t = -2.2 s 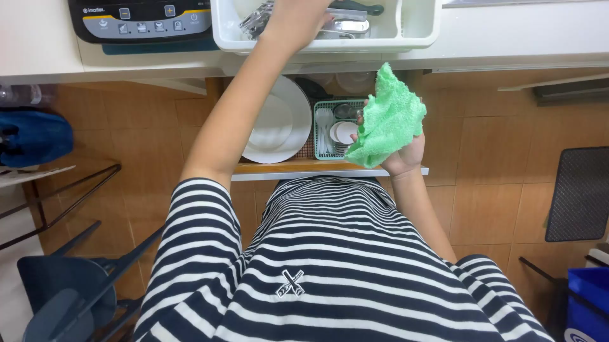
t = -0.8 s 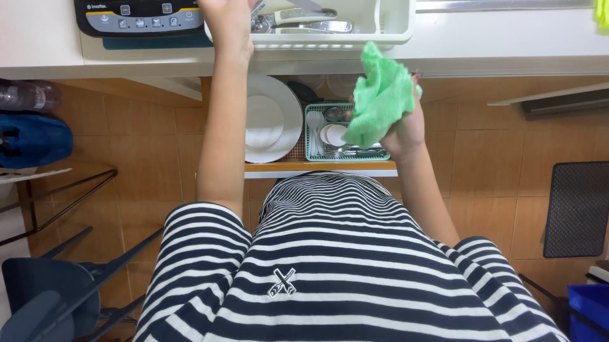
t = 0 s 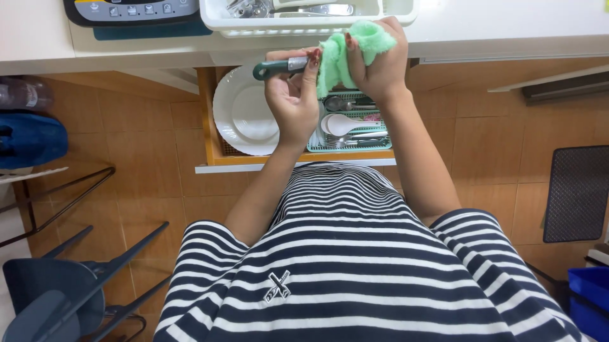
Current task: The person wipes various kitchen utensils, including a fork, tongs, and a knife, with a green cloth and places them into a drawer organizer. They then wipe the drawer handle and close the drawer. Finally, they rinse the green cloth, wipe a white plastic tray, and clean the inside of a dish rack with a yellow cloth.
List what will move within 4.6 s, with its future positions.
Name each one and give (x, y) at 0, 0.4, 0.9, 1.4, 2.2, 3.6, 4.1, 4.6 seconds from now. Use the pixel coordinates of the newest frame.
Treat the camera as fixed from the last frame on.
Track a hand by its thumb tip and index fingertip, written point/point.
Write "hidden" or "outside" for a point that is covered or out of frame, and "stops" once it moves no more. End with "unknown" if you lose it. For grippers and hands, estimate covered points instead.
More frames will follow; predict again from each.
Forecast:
green cloth: (346, 53) (429, 42) (338, 64) (347, 84) (362, 80) (403, 115) (349, 141) (356, 146)
green-handled knife: (306, 63) (260, 56) (330, 77) (353, 97) (346, 98) (434, 109) (387, 110) (344, 111)
metal fork: (313, 62) (290, 39) (363, 54) (360, 70) (344, 70) (357, 135) (360, 87) (327, 54)
left hand: (315, 63)/(305, 55) (262, 57)/(251, 55) (323, 83)/(320, 78) (335, 118)/(348, 125) (343, 116)/(346, 125) (350, 133)/(345, 138) (349, 126)/(356, 142) (325, 101)/(345, 106)
right hand: (350, 36)/(350, 39) (473, 24)/(444, 13) (347, 63)/(335, 64) (350, 80)/(347, 72) (372, 65)/(358, 76) (425, 100)/(409, 100) (368, 121)/(348, 122) (341, 148)/(344, 129)

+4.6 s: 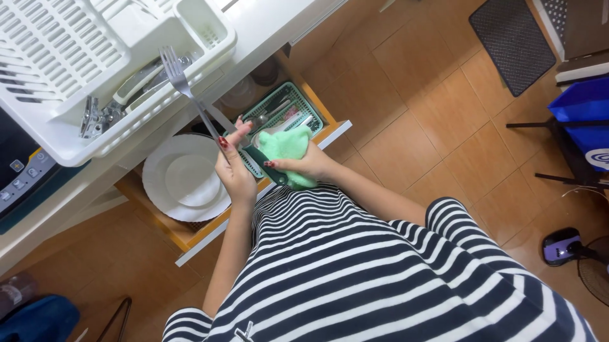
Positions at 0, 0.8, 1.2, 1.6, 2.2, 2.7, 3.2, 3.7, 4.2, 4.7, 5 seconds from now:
green cloth: (287, 152) (300, 136) (328, 96) (289, 99) (299, 114) (318, 89) (276, 118) (306, 83) (280, 139) (281, 146) (313, 118)
green-handled knife: (242, 143) (261, 135) (297, 110) (278, 122) hidden hidden hidden hidden hidden hidden hidden
metal fork: (196, 103) (146, 133) (198, 137) (222, 142) (230, 136) (248, 132) (262, 141) (225, 139) (237, 125) (216, 147) (248, 137)
left hand: (225, 142)/(249, 130) (245, 148)/(269, 130) (244, 164)/(264, 166) (248, 169)/(262, 179) (252, 171)/(263, 179) (264, 157)/(279, 167) (294, 149)/(292, 168) (271, 158)/(271, 178) (275, 150)/(271, 169) (226, 135)/(234, 128) (256, 144)/(257, 142)
right hand: (274, 165)/(268, 144) (294, 154)/(287, 133) (319, 116)/(319, 95) (299, 118)/(300, 100) (311, 123)/(305, 111) (313, 76)/(309, 73) (280, 89)/(278, 97) (318, 53)/(308, 61) (271, 115)/(272, 125) (269, 155)/(269, 152) (299, 124)/(300, 120)

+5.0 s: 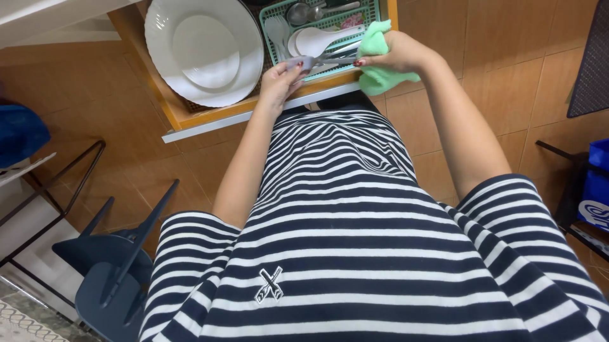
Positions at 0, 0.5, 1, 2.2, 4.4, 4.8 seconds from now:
green cloth: (379, 61) (374, 65) (413, 53) outside outside outside
metal fork: (324, 61) (338, 55) (404, 108) stops
left hand: (297, 64)/(298, 61) (318, 89)/(325, 77) (318, 87)/(321, 73) outside outside outside
right hand: (360, 62)/(361, 56) (349, 69)/(374, 58) (396, 59)/(406, 58) outside outside outside

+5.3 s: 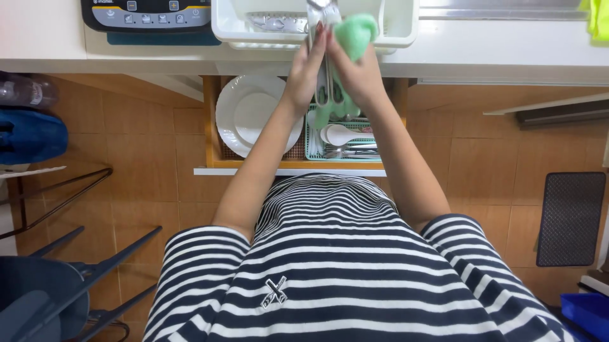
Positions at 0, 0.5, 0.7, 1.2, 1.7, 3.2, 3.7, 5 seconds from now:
green cloth: (350, 52) (392, 25) (321, 30) (346, 19) (368, 52) (461, 78) (386, 63) (382, 89)
white-handled can opener: (326, 43) (307, 15) (309, 20) (317, 34) (324, 48) (319, 90) (342, 110) (318, 120)
left hand: (318, 39)/(330, 25) outside (316, 40)/(315, 5) (344, 66)/(342, 32) (339, 46)/(346, 25) (330, 99)/(342, 99) (354, 125)/(356, 130) (315, 108)/(334, 131)
right hand: (329, 40)/(327, 38) (440, 10)/outside (307, 44)/(313, 0) (340, 26)/(346, 2) (353, 42)/(350, 38) (504, 75)/(476, 51) (380, 77)/(390, 56) (406, 82)/(378, 70)

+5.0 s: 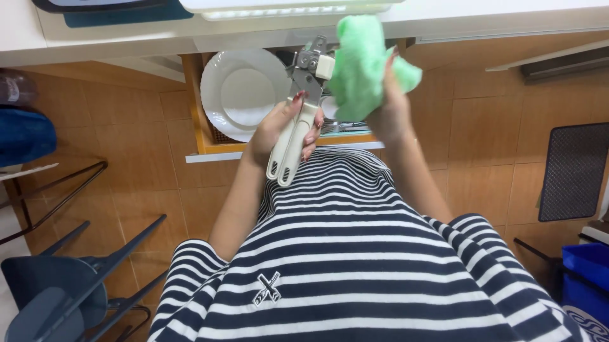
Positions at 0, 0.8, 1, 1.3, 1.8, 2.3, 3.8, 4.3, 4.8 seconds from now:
green cloth: (367, 68) (368, 37) (353, 38) (382, 48) (353, 72) (407, 57) (348, 82) (367, 72) (332, 71)
white-handled can opener: (302, 110) (316, 108) (318, 114) (309, 102) (324, 113) (307, 106) (324, 91) (319, 88) (322, 99)
left hand: (296, 98)/(319, 120) (295, 92)/(324, 107) (333, 132)/(331, 116) (319, 116)/(333, 106) (331, 122)/(343, 125) (308, 113)/(328, 114) (321, 99)/(321, 104) (311, 95)/(314, 98) (317, 99)/(319, 105)
right hand: (393, 59)/(362, 47) (345, 31)/(342, 24) (331, 41)/(331, 31) (385, 33)/(373, 27) (336, 75)/(346, 61) (408, 53)/(415, 32) (348, 73)/(327, 74) (352, 72)/(362, 61) (330, 94)/(330, 79)

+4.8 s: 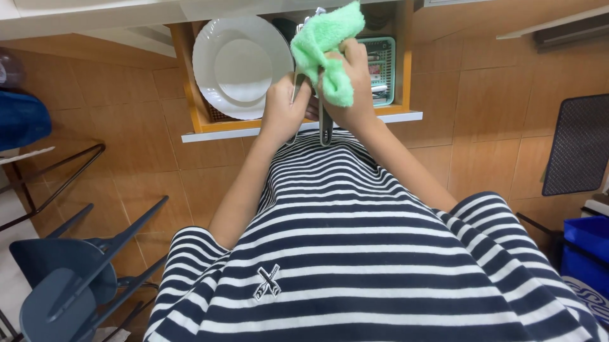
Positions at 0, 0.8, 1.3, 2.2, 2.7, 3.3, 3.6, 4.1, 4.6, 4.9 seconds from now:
green cloth: (324, 48) (321, 73) (393, 95) (423, 99) (426, 103) (406, 90) (389, 72) (348, 57) (453, 20) (466, 44)
white-handled can opener: (312, 81) (311, 85) (322, 77) (350, 35) (347, 29) stops
left hand: (310, 80)/(313, 86) (311, 91)/(312, 99) (317, 76)/(315, 92) (347, 38)/(358, 35) (353, 49)/(350, 46) (384, 118)/(386, 69) (352, 94)/(356, 46) (338, 82)/(347, 28) outside outside
right hand: (323, 74)/(322, 57) (317, 67)/(306, 69) (390, 76)/(389, 75) (438, 81)/(423, 89) (437, 88)/(426, 92) (401, 84)/(408, 79) (388, 85)/(406, 43) (377, 35)/(347, 33) (480, 12)/outside (508, 37)/outside

